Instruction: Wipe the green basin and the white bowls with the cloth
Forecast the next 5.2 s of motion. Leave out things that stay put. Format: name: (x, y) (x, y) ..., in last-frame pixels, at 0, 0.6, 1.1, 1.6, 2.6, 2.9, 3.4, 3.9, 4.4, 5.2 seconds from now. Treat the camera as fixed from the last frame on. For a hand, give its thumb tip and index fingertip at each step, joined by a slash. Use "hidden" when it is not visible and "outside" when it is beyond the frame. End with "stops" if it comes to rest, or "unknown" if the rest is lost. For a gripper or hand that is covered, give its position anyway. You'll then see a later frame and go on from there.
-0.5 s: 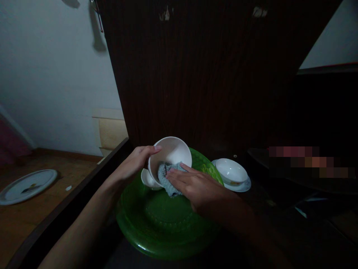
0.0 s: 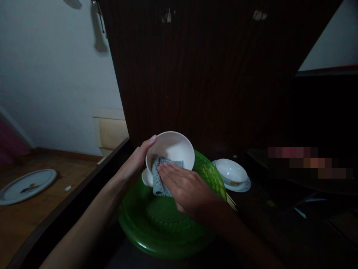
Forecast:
white bowl with red fish pattern: (170, 157) (181, 149) (169, 163) (170, 161) (173, 157) (166, 163) (169, 157) (179, 152) (175, 157) (169, 164)
light blue cloth: (164, 176) (170, 170) (170, 177) (163, 178) (161, 176) (169, 183) (166, 177) (168, 173) (162, 175) (170, 189)
left hand: (157, 137)/(169, 146) (174, 152)/(174, 150) (165, 153)/(160, 161) unknown
right hand: (175, 192)/(156, 170) (171, 177)/(154, 157) (176, 182)/(163, 178) (171, 190)/(156, 170) (171, 187)/(152, 170) (185, 193)/(160, 183) (178, 192)/(157, 170) (174, 184)/(160, 160) (168, 187)/(154, 167) (183, 197)/(163, 183)

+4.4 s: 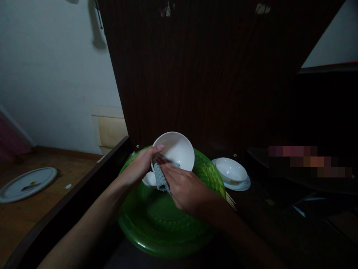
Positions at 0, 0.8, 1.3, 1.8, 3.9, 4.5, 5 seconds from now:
white bowl with red fish pattern: (174, 155) (168, 163) (175, 147) (169, 158) hidden (175, 162) (179, 164)
light blue cloth: (161, 174) (169, 188) (166, 172) (174, 180) (170, 175) (187, 163) (180, 164)
right hand: (167, 186)/(152, 166) (182, 196)/(162, 182) (176, 182)/(157, 163) (180, 183)/(162, 178) (174, 183)/(176, 194) (189, 153)/(190, 164) (175, 155)/(173, 166)

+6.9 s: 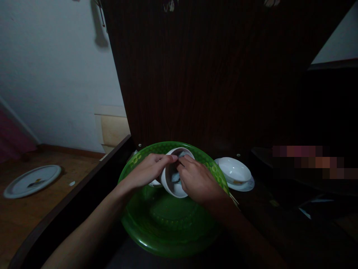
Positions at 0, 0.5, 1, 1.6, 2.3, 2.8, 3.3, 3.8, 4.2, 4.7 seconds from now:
white bowl with red fish pattern: (178, 173) (169, 159) (173, 165) (170, 167) (189, 152) (168, 149) (169, 147) (174, 155) (167, 149) (169, 150)
light blue cloth: (179, 170) (188, 163) (186, 146) (184, 159) (206, 142) (183, 155) (183, 156) (193, 167) (179, 152) (186, 151)
left hand: (176, 156)/(170, 171) (163, 144)/(168, 157) (169, 154)/(171, 156) (170, 172)/(175, 148) (173, 147)/(176, 158) (155, 141)/(167, 138) (151, 139)/(162, 134) (158, 142)/(170, 141) (149, 140)/(163, 133) (150, 142)/(164, 135)
right hand: (182, 172)/(175, 173) (192, 160)/(191, 163) (190, 152)/(189, 150) (186, 159)/(174, 141) (211, 150)/(199, 129) (189, 158)/(178, 142) (187, 155)/(183, 144) (197, 148)/(194, 152) (180, 160)/(175, 141) (187, 163)/(188, 152)

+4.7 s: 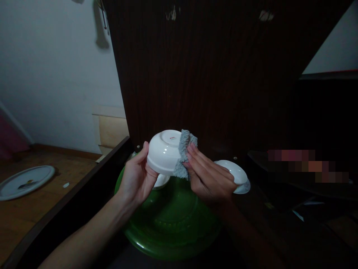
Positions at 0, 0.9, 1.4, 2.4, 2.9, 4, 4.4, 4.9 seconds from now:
white bowl with red fish pattern: (168, 152) (182, 159) (180, 165) (177, 169) (180, 161) (177, 171) (176, 176) (181, 167)
light blue cloth: (185, 154) (203, 148) (199, 162) (196, 163) (201, 157) (189, 165) (190, 172) (205, 168)
left hand: (149, 144)/(163, 137) (169, 151)/(177, 138) (172, 162)/(182, 145) (172, 164)/(180, 152) (171, 171)/(180, 158) (179, 181)/(184, 170) (177, 185)/(177, 180) (166, 185)/(174, 169)
right hand: (186, 165)/(187, 155) (208, 141)/(196, 136) (197, 144)/(189, 144) (194, 145)/(187, 150) (206, 141)/(198, 142) (192, 155)/(176, 148) (186, 160)/(179, 155) (211, 145)/(196, 151)

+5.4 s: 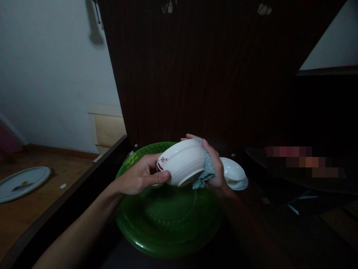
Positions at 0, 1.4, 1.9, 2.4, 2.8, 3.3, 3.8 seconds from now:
white bowl with red fish pattern: (181, 163) (180, 172) (178, 170) (185, 160) (185, 162) (184, 167) (180, 171)
light blue cloth: hidden (199, 166) (199, 168) (216, 168) (212, 165) (209, 162) (199, 163)
left hand: (174, 175)/(182, 170) (181, 181)/(187, 175) (177, 177)/(183, 170) (170, 181)/(177, 176) (174, 179)/(182, 176) (177, 184)/(182, 184) (178, 184)/(177, 188)

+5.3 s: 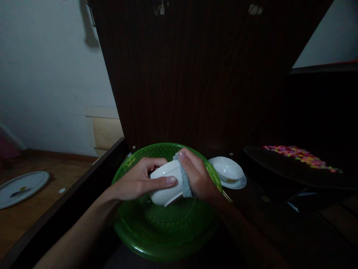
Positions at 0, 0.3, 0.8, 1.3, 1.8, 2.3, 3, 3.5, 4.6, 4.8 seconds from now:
white bowl with red fish pattern: (169, 182) (177, 167) (180, 163) (179, 167) (177, 172) (173, 180) (172, 176) (179, 164) (175, 175) (173, 178)
light blue cloth: (185, 176) (204, 168) (207, 165) (204, 165) (197, 167) (183, 173) (196, 170) (207, 167) (193, 170) (188, 171)
left hand: (178, 182)/(170, 183) (163, 181)/(169, 175) (169, 176)/(176, 176) (169, 177)/(175, 176) (172, 177)/(179, 175) (177, 180)/(176, 183) (170, 182)/(161, 178) (164, 172)/(175, 167) (173, 174)/(174, 177) (174, 175)/(172, 181)
right hand: (179, 153)/(182, 168) (200, 139)/(198, 149) (203, 137)/(200, 140) (200, 139)/(197, 150) (192, 142)/(191, 156) (180, 151)/(184, 166) (189, 144)/(189, 159) (201, 137)/(198, 144) (189, 146)/(188, 160) (185, 149)/(185, 163)

